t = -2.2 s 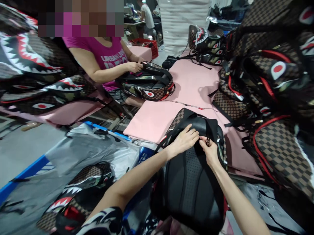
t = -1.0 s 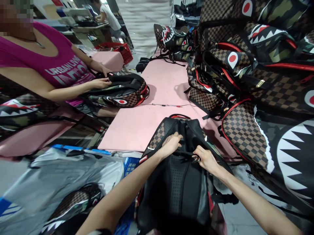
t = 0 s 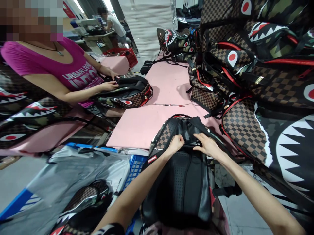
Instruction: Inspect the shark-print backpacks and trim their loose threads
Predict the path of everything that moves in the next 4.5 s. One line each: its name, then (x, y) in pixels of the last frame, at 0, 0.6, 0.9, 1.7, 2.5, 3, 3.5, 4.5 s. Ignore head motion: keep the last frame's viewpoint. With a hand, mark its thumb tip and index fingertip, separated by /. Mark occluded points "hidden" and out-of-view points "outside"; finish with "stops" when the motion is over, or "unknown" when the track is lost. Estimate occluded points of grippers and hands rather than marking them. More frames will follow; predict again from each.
small thread snips: (198, 143) (190, 138) (190, 138) (196, 147) (195, 149) (197, 140) (189, 137) (190, 134)
right hand: (195, 146)/(193, 138) (189, 138)/(188, 138) (189, 139)/(187, 138) (193, 146)/(193, 148) (197, 148)/(190, 149) (194, 143)/(192, 135) (189, 137)/(187, 137) (190, 134)/(189, 134)

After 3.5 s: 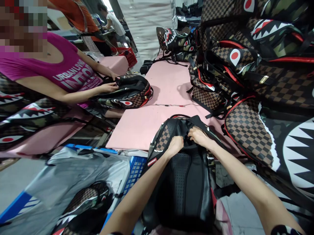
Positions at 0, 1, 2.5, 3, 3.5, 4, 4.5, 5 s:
checkered shark-print backpack with black padded back: (181, 174) (180, 170) (177, 182) (174, 183) (183, 185) (184, 185) (180, 182) (182, 180)
small thread snips: (190, 138) (191, 135) hidden (187, 203) (199, 179) (197, 187) hidden hidden
left hand: (181, 141)/(183, 144) (179, 140)/(181, 140) (184, 185)/(177, 184) (177, 174)/(175, 176) (170, 207)/(177, 205) (169, 214)/(180, 212) (171, 209)/(179, 206) (175, 207)/(182, 206)

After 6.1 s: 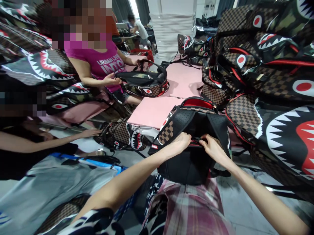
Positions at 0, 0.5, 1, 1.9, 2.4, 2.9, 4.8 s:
checkered shark-print backpack with black padded back: (191, 142) (190, 143) (186, 141) (182, 140) (187, 135) (189, 139) (190, 138)
small thread snips: hidden hidden hidden (182, 158) (196, 121) (198, 115) (246, 164)
left hand: (190, 140)/(189, 144) (183, 135)/(183, 139) (181, 134)/(181, 138) (161, 135)/(163, 137) (170, 117)/(172, 115) (172, 122)/(174, 121) (201, 169)/(203, 165)
right hand: (201, 141)/(200, 140) (197, 142)/(197, 140) (190, 138)/(190, 140) (187, 149)/(183, 145) (202, 120)/(196, 118) (199, 114)/(197, 115) (236, 161)/(232, 162)

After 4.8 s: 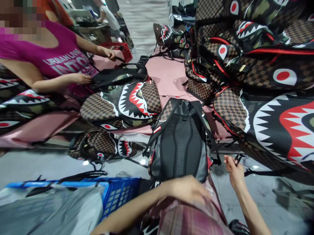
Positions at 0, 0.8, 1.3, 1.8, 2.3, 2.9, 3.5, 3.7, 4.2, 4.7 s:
small thread snips: (238, 159) (187, 142) (164, 130) (170, 130) (169, 132) (167, 132) (167, 132) (167, 132) (173, 132) (168, 135)
left hand: (195, 174)/(196, 167) (159, 133)/(159, 130) (158, 133)/(160, 132) (158, 133)/(158, 127) (162, 132)/(164, 131) (161, 134)/(164, 132) (159, 133)/(164, 132) (160, 133)/(164, 133) (161, 137)/(163, 137) (161, 136)/(162, 137)
right hand: (228, 158)/(225, 158) (185, 141)/(183, 141) (163, 133)/(163, 132) (168, 134)/(169, 129) (170, 131)/(171, 131) (169, 132)/(170, 132) (167, 132)/(169, 132) (167, 132)/(169, 133) (173, 131)/(174, 129) (170, 136)/(170, 136)

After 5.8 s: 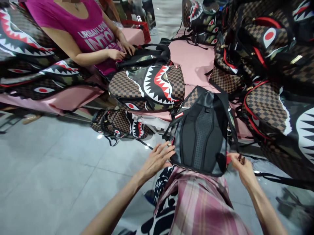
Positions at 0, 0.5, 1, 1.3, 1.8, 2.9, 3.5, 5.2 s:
checkered shark-print backpack with black padded back: (201, 133) (209, 133) (217, 127) (221, 127) (220, 127) (225, 132) (224, 131) (217, 129)
small thread snips: (241, 159) (251, 180) (204, 165) (203, 163) (257, 171) (244, 170) (252, 171) (210, 174)
left hand: (168, 161)/(167, 153) (189, 165)/(189, 149) (204, 157)/(207, 145) (197, 157)/(206, 148) (245, 156)/(243, 155) (237, 160)/(235, 162) (252, 158)/(246, 157) (200, 149)/(200, 151)
right hand: (228, 154)/(226, 153) (239, 173)/(233, 173) (205, 167)/(206, 157) (204, 164)/(203, 162) (256, 171)/(257, 166) (246, 169)/(241, 166) (252, 170)/(248, 165) (213, 174)/(212, 161)

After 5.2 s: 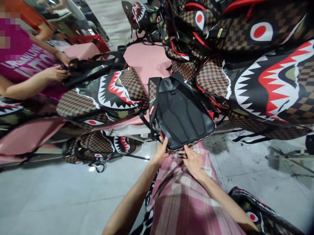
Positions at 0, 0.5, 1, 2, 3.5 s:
checkered shark-print backpack with black padded back: (180, 114) (180, 114) (175, 123) (172, 125) (169, 124)
small thread snips: (182, 155) (175, 154) (189, 147) (212, 136) (186, 128)
left hand: (168, 137)/(172, 139) (168, 139)/(167, 139) (151, 149)/(152, 149) (168, 149)/(168, 145) (165, 136)/(168, 137)
right hand: (185, 154)/(183, 144) (176, 150)/(175, 151) (211, 152)/(209, 152) (208, 135)/(210, 138) (179, 129)/(181, 128)

